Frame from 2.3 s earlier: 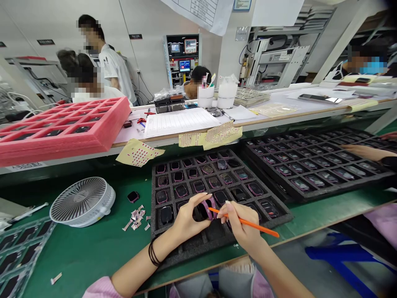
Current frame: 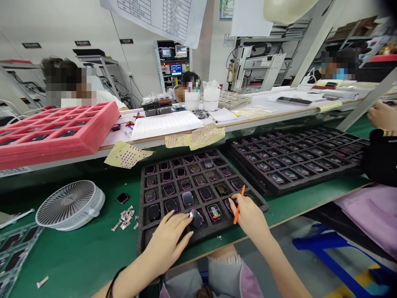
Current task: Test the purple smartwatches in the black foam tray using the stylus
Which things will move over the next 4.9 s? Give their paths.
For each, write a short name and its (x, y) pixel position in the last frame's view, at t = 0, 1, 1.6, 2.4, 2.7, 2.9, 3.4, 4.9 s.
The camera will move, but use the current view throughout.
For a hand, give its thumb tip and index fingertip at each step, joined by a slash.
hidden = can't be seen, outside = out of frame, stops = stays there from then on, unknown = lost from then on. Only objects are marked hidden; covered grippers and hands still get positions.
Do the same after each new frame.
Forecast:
orange stylus: (239, 205) (240, 190) (229, 190) stops
purple smartwatch: (215, 213) (213, 206) (199, 185) (198, 186) (199, 186) (198, 186) (199, 187) (200, 189)
purple smartwatch: (231, 205) (224, 190) (216, 188) (217, 189) stops
left hand: (191, 233)/(196, 220) (214, 217)/(213, 202) (203, 185)/(199, 180) (201, 184)/(199, 180) (202, 186)/(199, 181) (203, 188)/(200, 181) (201, 185)/(200, 182) (202, 189)/(202, 184)
right hand: (231, 198)/(232, 200) (228, 184)/(222, 184) (215, 192)/(216, 183) (216, 193)/(217, 184) stops

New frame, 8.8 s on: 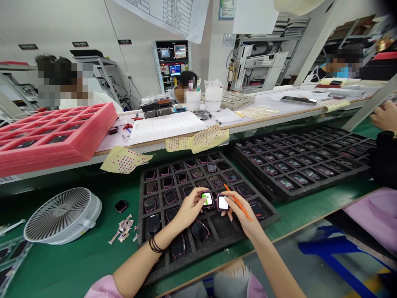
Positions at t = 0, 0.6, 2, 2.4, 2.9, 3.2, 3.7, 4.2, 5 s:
purple smartwatch: (207, 199) (206, 199) (212, 208) (208, 202) (205, 199) (205, 198) (205, 198) (210, 207) (207, 199)
left hand: (208, 198)/(209, 192) (208, 201)/(208, 192) (213, 205)/(216, 202) (209, 199)/(212, 196) (209, 200)/(209, 192) (208, 199)/(208, 192) (207, 201)/(209, 191) (212, 206)/(215, 201) (207, 197)/(210, 191)

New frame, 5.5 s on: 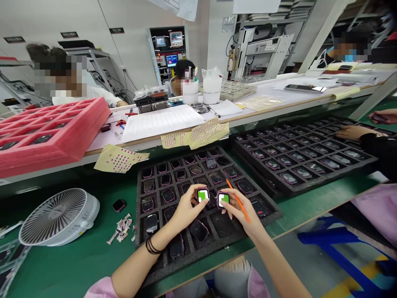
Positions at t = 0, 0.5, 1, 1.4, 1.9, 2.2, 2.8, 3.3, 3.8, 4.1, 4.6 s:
orange stylus: (238, 200) (240, 202) (239, 201) (238, 200) (239, 200) (239, 200) (239, 200) (228, 203) (232, 209) (231, 210) (227, 206)
purple smartwatch: (203, 196) (203, 201) (204, 193) (204, 193) (199, 198) (202, 194) (203, 194) (206, 203) (205, 206) (207, 207) (208, 209)
purple smartwatch: (223, 199) (226, 204) (221, 197) (222, 197) (225, 200) (225, 199) (222, 199) (214, 199) (214, 204) (214, 205) (217, 205)
left hand: (207, 200)/(206, 189) (207, 197)/(208, 194) (206, 197)/(206, 184) (207, 199)/(205, 184) (203, 191)/(204, 190) (206, 196)/(205, 187) (210, 205)/(205, 184) (209, 209)/(213, 194) (214, 213)/(212, 194) (211, 212)/(215, 197) (211, 213)/(219, 199)
right hand: (221, 202)/(221, 193) (222, 202)/(223, 198) (226, 197)/(221, 190) (220, 204)/(221, 189) (224, 200)/(222, 193) (220, 204)/(222, 193) (225, 198)/(221, 190) (214, 203)/(210, 190) (217, 205)/(208, 198) (215, 208)/(207, 197) (212, 212)/(207, 198)

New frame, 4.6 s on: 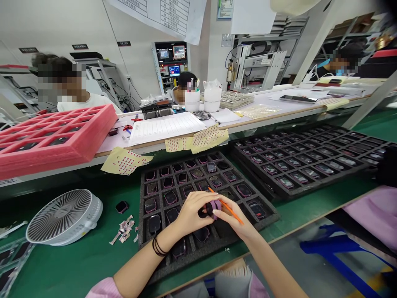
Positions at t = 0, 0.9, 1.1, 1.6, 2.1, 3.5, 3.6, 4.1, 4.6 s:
orange stylus: (227, 206) (247, 209) (249, 212) (249, 211) (252, 215) (248, 211) (249, 212) (240, 210) (240, 216)
left hand: (212, 213)/(220, 199) (216, 220)/(217, 202) (215, 219)/(216, 200) (216, 219)/(217, 200) (217, 220)/(216, 201) stops
right hand: (214, 212)/(209, 199) (236, 193)/(234, 209) (236, 195)/(229, 208) (235, 195)/(228, 210) (237, 197)/(227, 212) (234, 195)/(223, 201) (237, 194)/(223, 196) (219, 197)/(231, 204) (214, 206)/(226, 211)

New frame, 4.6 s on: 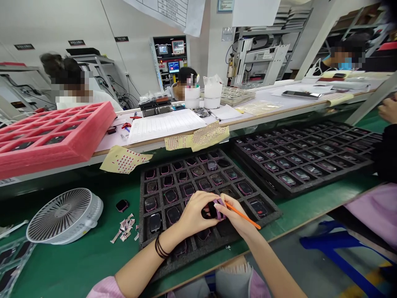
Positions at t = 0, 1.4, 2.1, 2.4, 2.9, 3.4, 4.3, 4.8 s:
orange stylus: (241, 214) (240, 210) (238, 209) (236, 212) (245, 242) (249, 221) (239, 211) (242, 206)
purple smartwatch: (212, 210) (211, 210) (212, 206) (206, 200) (205, 198) (208, 199) (210, 203) (211, 205)
purple smartwatch: (220, 207) (221, 209) (231, 223) (224, 227) (223, 226) (224, 208) (217, 204) (219, 203)
left hand: (219, 218)/(222, 201) (219, 221)/(222, 198) (217, 215)/(216, 198) (211, 208)/(210, 193) (207, 207)/(209, 191) (214, 207)/(212, 191) (217, 212)/(215, 192) (211, 212)/(216, 194)
right hand: (214, 205)/(227, 210) (221, 192)/(224, 206) (219, 193)/(225, 205) (217, 194)/(221, 206) (222, 233)/(235, 235) (228, 201)/(243, 213) (218, 197)/(230, 203) (220, 198)/(230, 204)

